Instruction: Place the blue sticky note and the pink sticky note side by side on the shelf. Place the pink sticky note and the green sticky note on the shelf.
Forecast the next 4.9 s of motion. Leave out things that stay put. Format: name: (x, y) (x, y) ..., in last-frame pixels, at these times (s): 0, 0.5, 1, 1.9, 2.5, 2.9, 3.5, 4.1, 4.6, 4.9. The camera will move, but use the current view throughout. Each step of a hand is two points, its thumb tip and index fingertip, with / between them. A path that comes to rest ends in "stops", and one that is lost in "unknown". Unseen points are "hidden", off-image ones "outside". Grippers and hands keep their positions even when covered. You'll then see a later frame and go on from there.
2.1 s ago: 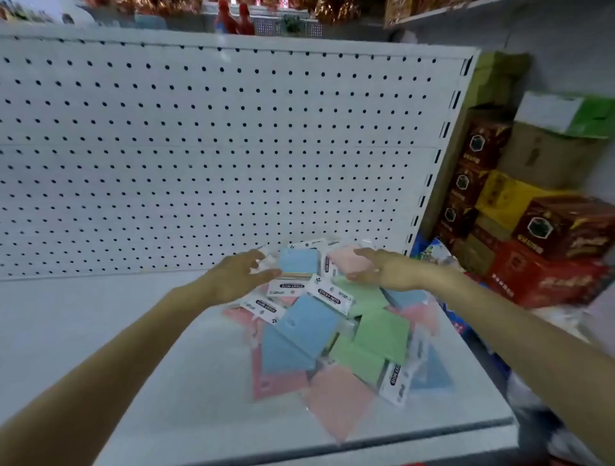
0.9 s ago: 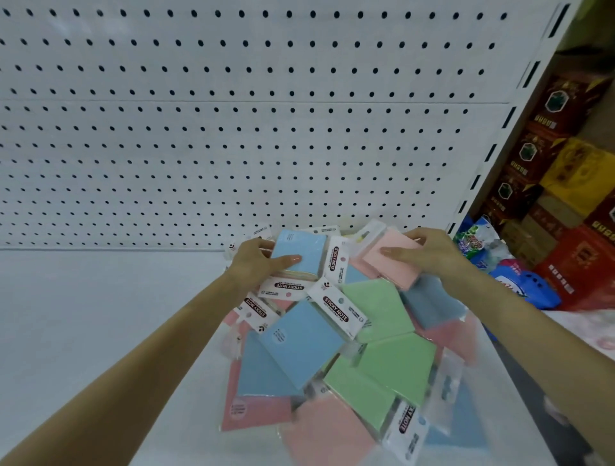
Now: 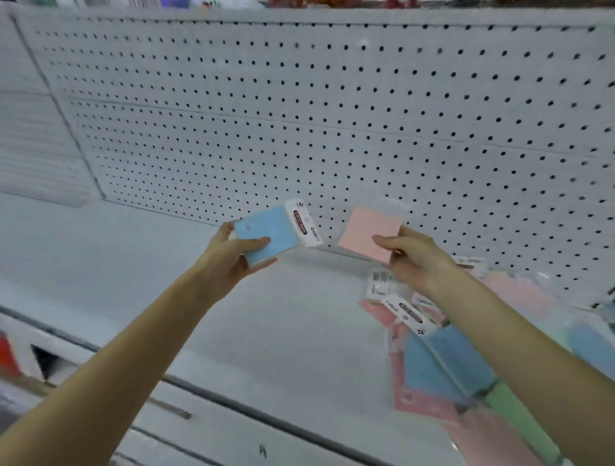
blue sticky note pack: (269, 233) outside (8, 227) (110, 195) (115, 193) (119, 193) (122, 193) (104, 187) stops
pale pink sticky note pack: (370, 233) (95, 238) (101, 218) (145, 198) stops
left hand: (267, 240)/(255, 224) outside (5, 233)/(7, 226) (101, 201)/(98, 186) (104, 198)/(99, 182) (108, 198)/(101, 187) (108, 196)/(104, 187) (78, 177)/(85, 158) (250, 247)/(271, 223) (368, 289)/(382, 258)
right hand: (373, 242)/(372, 228) (101, 247)/(102, 233) (104, 226)/(107, 218) (152, 206)/(158, 198) (158, 205)/(163, 206) (159, 204)/(166, 205) (158, 204)/(168, 203) (172, 217)/(202, 199) (360, 305)/(388, 277) (485, 357)/(521, 335)

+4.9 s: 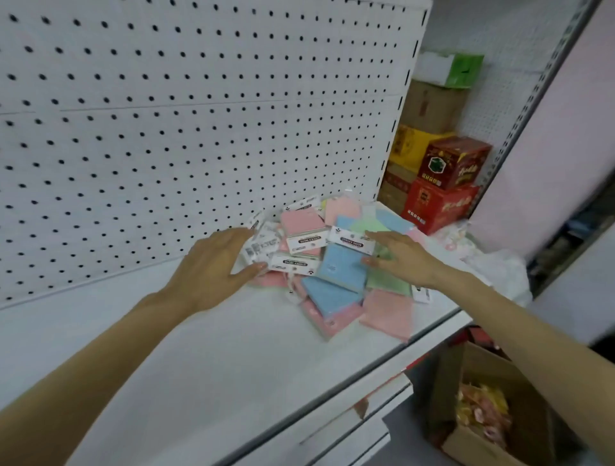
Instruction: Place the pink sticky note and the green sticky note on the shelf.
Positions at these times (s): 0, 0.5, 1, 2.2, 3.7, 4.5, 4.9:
pink sticky note pack: (304, 227) (304, 227) (303, 226) outside outside outside outside
green sticky note pack: (368, 230) (368, 230) (374, 233) (2, 305) outside outside outside
left hand: (264, 262)/(253, 230) (299, 216)/(282, 212) (304, 212)/(275, 205) outside outside outside outside
right hand: (359, 259)/(364, 233) (376, 230)/(383, 219) (367, 220)/(373, 229) (9, 281)/(12, 265) outside outside outside

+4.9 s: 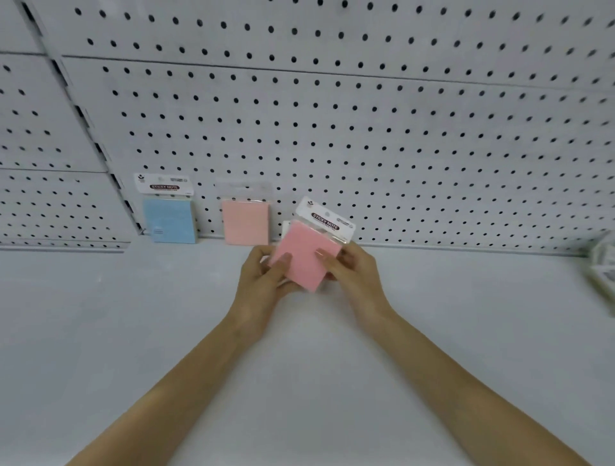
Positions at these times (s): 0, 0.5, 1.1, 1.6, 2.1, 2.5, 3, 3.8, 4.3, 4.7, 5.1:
pink sticky note pack: (307, 254) (331, 241) (336, 239) (378, 233) (376, 233) (386, 229) (385, 229) (386, 230) (385, 231) (388, 231) (392, 227)
green sticky note pack: (285, 229) (285, 229) (302, 231) (316, 233) (316, 230) stops
left hand: (286, 255)/(285, 255) (286, 236)/(280, 226) (300, 211)/(305, 206) (303, 222)/(307, 193) (306, 218)/(305, 192) (305, 231)/(303, 191) (308, 231)/(299, 188) (313, 264)/(309, 234) (315, 263)/(308, 231) (314, 263)/(307, 232) (348, 266)/(326, 228)
right hand: (318, 254)/(318, 245) (339, 236)/(340, 221) (348, 234)/(347, 217) (383, 233)/(389, 218) (381, 234)/(395, 224) (391, 232)/(407, 224) (391, 230)/(403, 227) (390, 233)/(400, 232) (390, 233)/(402, 232) (393, 232)/(406, 230) (481, 263)/(491, 231)

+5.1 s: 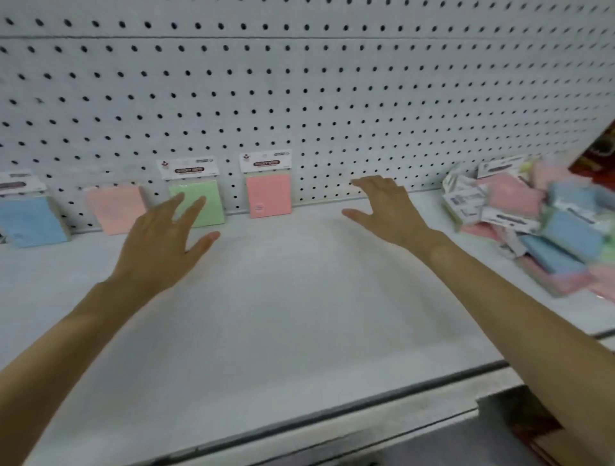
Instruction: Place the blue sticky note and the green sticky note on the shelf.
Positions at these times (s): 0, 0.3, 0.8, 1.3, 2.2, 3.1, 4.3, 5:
blue sticky note pack: (574, 233) (574, 233) (574, 233) (580, 236) (339, 225) (71, 273) (55, 272) (27, 266)
green sticky note pack: hidden outside outside outside (453, 209) (214, 211) (191, 206) (197, 205)
left hand: (218, 233)/(199, 201) (361, 215)/(330, 188) (568, 222)/(533, 198) (577, 243)/(539, 233) (329, 236)/(314, 236) (85, 283)/(62, 278) (81, 282)/(60, 273) (41, 273)/(25, 272)
right hand: (345, 208)/(354, 178) (473, 212)/(473, 180) outside outside (456, 212)/(447, 169) (215, 220)/(215, 215) (200, 214)/(215, 193) (206, 214)/(221, 193)

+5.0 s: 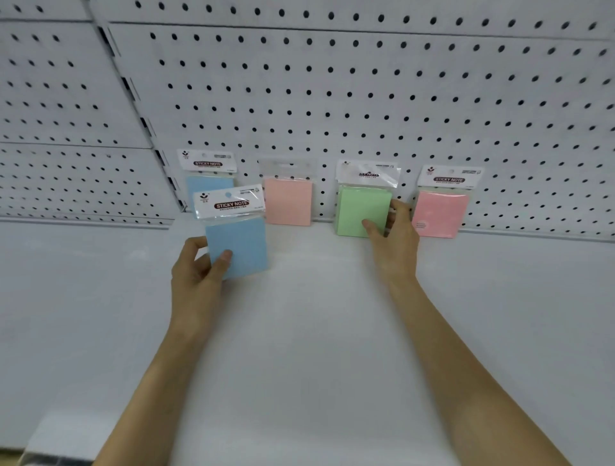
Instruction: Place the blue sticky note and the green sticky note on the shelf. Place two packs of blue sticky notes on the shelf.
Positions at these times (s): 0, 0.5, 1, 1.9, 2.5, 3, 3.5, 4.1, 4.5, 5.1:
blue sticky note pack: (236, 246) (214, 209) (206, 203) (211, 203) stops
blue sticky note pack: outside outside outside outside outside outside outside outside outside (329, 284)
blue sticky note pack: outside outside outside outside outside outside outside outside outside (498, 271)
left hand: (232, 252)/(221, 248) (207, 223)/(197, 203) (202, 212)/(178, 177) (364, 236)/(353, 183) outside outside outside outside outside (342, 305)/(317, 288)
right hand: (365, 221)/(383, 202) (343, 225)/(368, 191) (304, 245)/(323, 198) (437, 263)/(445, 206) outside outside outside outside outside (523, 287)/(510, 274)

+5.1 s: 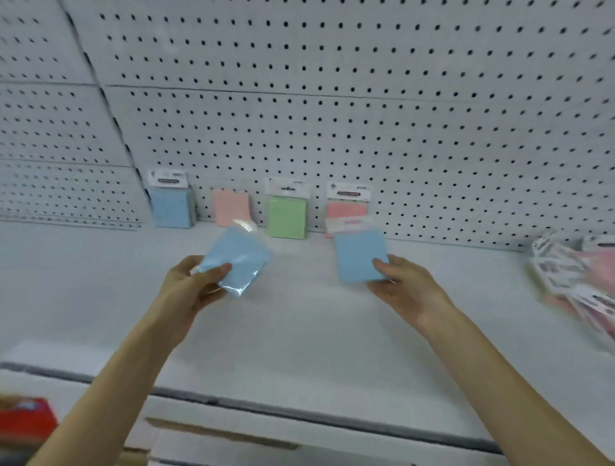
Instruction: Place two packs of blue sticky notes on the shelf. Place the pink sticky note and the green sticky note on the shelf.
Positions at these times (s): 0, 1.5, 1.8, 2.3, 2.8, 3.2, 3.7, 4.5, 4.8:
blue sticky note pack: (234, 259) (128, 232) (162, 217) (175, 217) (174, 217) (174, 217) hidden hidden hidden
blue sticky note pack: (360, 255) (167, 209) (174, 209) hidden hidden hidden hidden hidden hidden
left hand: (230, 267)/(222, 260) (104, 235)/(99, 226) (140, 217)/(139, 205) (153, 218)/(146, 199) (150, 204)/(143, 175) (306, 208)/(318, 176) outside outside/(608, 255) outside/(606, 259)
right hand: (373, 265)/(372, 258) (180, 208)/(192, 202) (175, 207)/(180, 204) (176, 214)/(189, 209) (189, 200)/(201, 175) (387, 243)/(405, 202) outside outside outside

